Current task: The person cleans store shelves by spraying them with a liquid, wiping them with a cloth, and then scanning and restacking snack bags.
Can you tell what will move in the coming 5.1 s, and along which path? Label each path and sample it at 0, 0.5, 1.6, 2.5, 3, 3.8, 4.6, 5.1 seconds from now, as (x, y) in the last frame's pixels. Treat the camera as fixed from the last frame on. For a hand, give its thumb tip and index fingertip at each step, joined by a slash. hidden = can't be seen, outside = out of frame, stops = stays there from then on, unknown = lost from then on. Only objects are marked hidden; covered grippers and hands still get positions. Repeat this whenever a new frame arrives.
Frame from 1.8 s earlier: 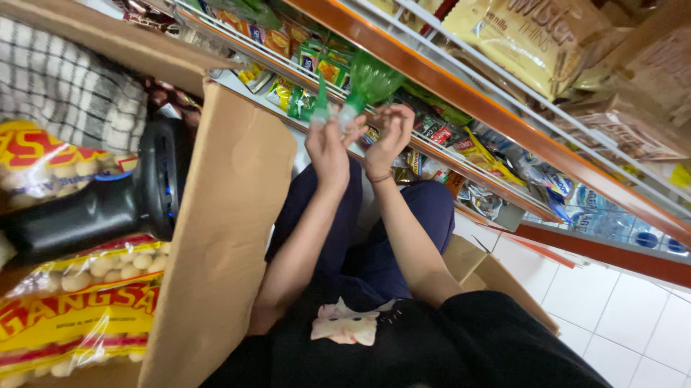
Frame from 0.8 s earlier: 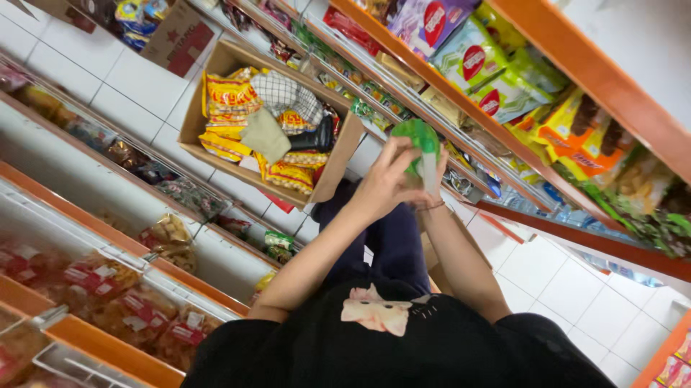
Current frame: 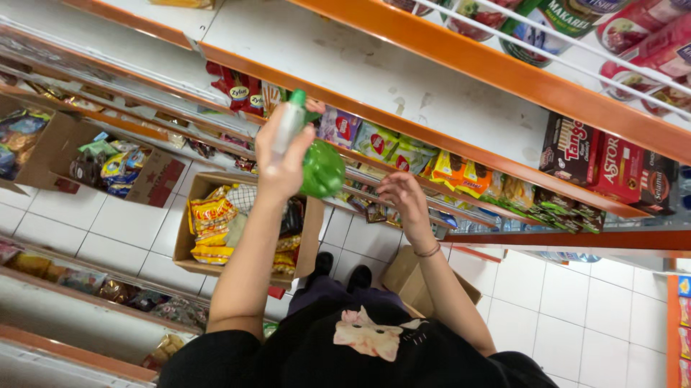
green spray bottle: (313, 160) (551, 95) outside outside outside hidden (291, 188) (408, 222)
left hand: (309, 129)/(312, 109) outside unknown
right hand: (401, 192)/(392, 178) (566, 175)/(621, 91) outside outside outside (424, 125)/(428, 69) (392, 175)/(395, 150) (451, 205)/(462, 185)

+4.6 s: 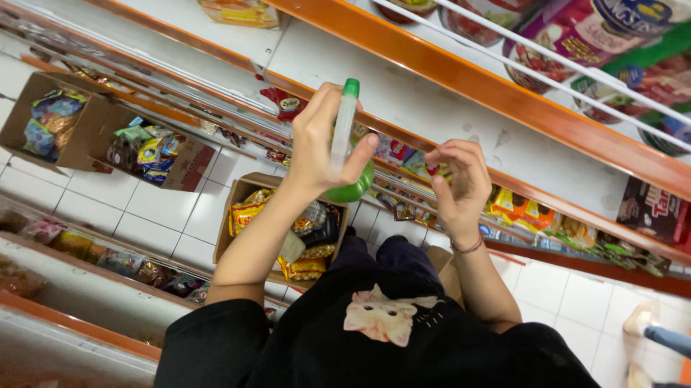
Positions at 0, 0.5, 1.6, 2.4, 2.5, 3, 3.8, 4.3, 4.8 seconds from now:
green spray bottle: (351, 178) (462, 216) outside (642, 330) (648, 326) (572, 271) (404, 232) (291, 200) (194, 170)
left hand: (373, 134)/(353, 108) (483, 199)/(483, 163) outside (659, 316)/(660, 287) (656, 307)/(662, 274) (571, 235)/(561, 221) (406, 181)/(389, 175) (291, 147)/(273, 145) (186, 147)/(177, 146)
right hand: (434, 172)/(441, 150) (483, 203)/(496, 186) outside (690, 347)/outside (683, 339)/outside (616, 277)/(627, 267) (475, 215)/(476, 203) (398, 196)/(396, 185) (315, 167)/(312, 156)

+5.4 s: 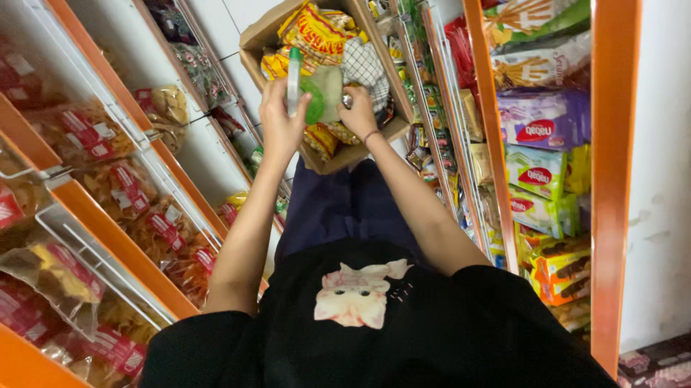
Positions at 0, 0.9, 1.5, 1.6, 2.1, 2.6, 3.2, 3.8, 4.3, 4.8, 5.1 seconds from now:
green spray bottle: (307, 99) (315, 104) (318, 132) stops
olive green cloth: (327, 92) (371, 107) (387, 140) (401, 150) outside outside outside outside outside outside outside
left hand: (306, 99)/(292, 84) (312, 80)/(298, 58) (376, 157)/(372, 129) (397, 164)/(400, 129) outside outside outside outside outside outside outside
right hand: (336, 101)/(342, 86) (376, 115)/(382, 92) (415, 144)/(430, 115) (428, 154)/(447, 121) outside outside outside outside outside outside outside

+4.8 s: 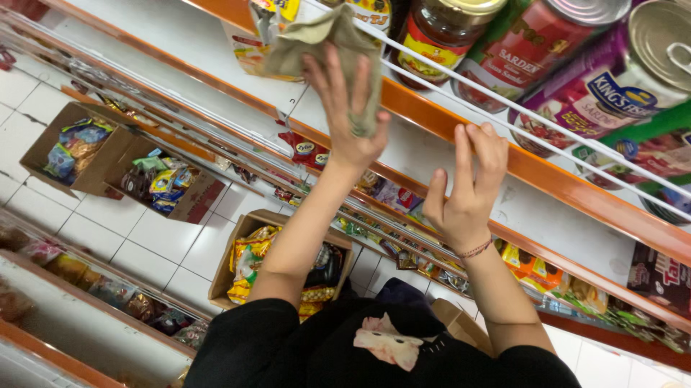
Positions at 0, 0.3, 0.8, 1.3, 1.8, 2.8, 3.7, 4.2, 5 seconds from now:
olive green cloth: (329, 59) (308, 27) (419, 121) (569, 206) outside (648, 219) (570, 188) outside outside
left hand: (393, 110)/(373, 69) (374, 96)/(347, 45) (435, 137)/(436, 112) (563, 241)/(588, 226) outside (670, 273)/(675, 229) (590, 237)/(608, 216) outside outside
right hand: (440, 170)/(458, 132) (453, 182)/(474, 154) (526, 234)/(553, 226) (608, 290)/(640, 286) outside outside outside outside outside

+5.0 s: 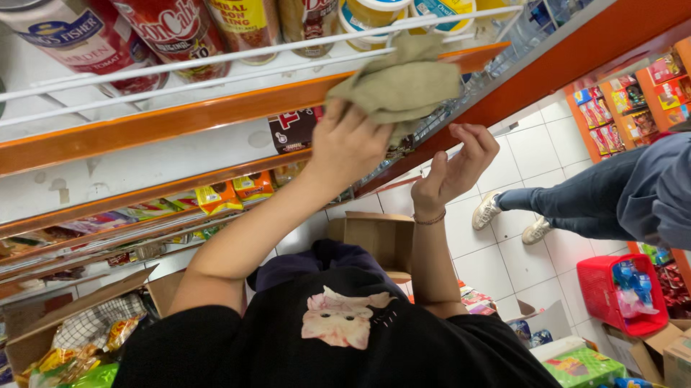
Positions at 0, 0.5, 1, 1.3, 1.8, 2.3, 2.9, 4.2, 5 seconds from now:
olive green cloth: (399, 86) (316, 116) (308, 164) (357, 149) (365, 148) (252, 171) (141, 200) (86, 209) (128, 202)
left hand: (386, 126)/(391, 110) (329, 138)/(325, 114) (310, 183)/(316, 171) (341, 176)/(343, 168) (347, 171)/(351, 156) (253, 191)/(258, 174) (147, 215)/(151, 197) (134, 226)/(116, 206) (151, 227)/(150, 209)
right hand: (442, 150)/(457, 127) (431, 155)/(445, 136) (407, 172)/(415, 155) (408, 175)/(412, 159) (393, 176)/(394, 161) (319, 182)/(315, 168) (272, 190)/(266, 176) (172, 203)/(166, 190) (186, 196)/(177, 185)

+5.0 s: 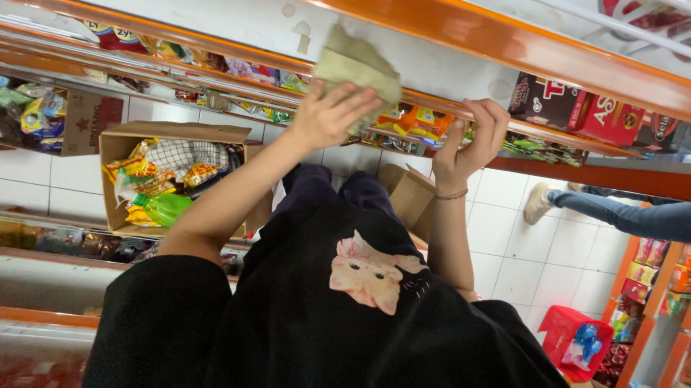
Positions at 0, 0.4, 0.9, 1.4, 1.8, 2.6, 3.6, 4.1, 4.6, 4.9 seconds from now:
olive green cloth: (356, 71) (348, 79) (284, 54) (79, 20) (74, 22) (163, 43) (177, 47) (201, 60) (345, 95) (413, 99)
left hand: (353, 108)/(378, 94) (323, 108)/(345, 91) (299, 104)/(307, 83) (107, 35)/(56, 8) (135, 46)/(101, 26) (188, 79)/(190, 58) (191, 89)/(191, 66) (235, 106)/(227, 72) (368, 138)/(372, 103) (429, 141)/(442, 108)
right hand: (461, 116)/(468, 100) (414, 114)/(419, 99) (304, 99)/(297, 83) (260, 89)/(251, 74) (232, 89)/(218, 64) (244, 112)/(234, 77) (253, 114)/(243, 83) (264, 117)/(260, 96) (409, 146)/(418, 136) (458, 162)/(469, 151)

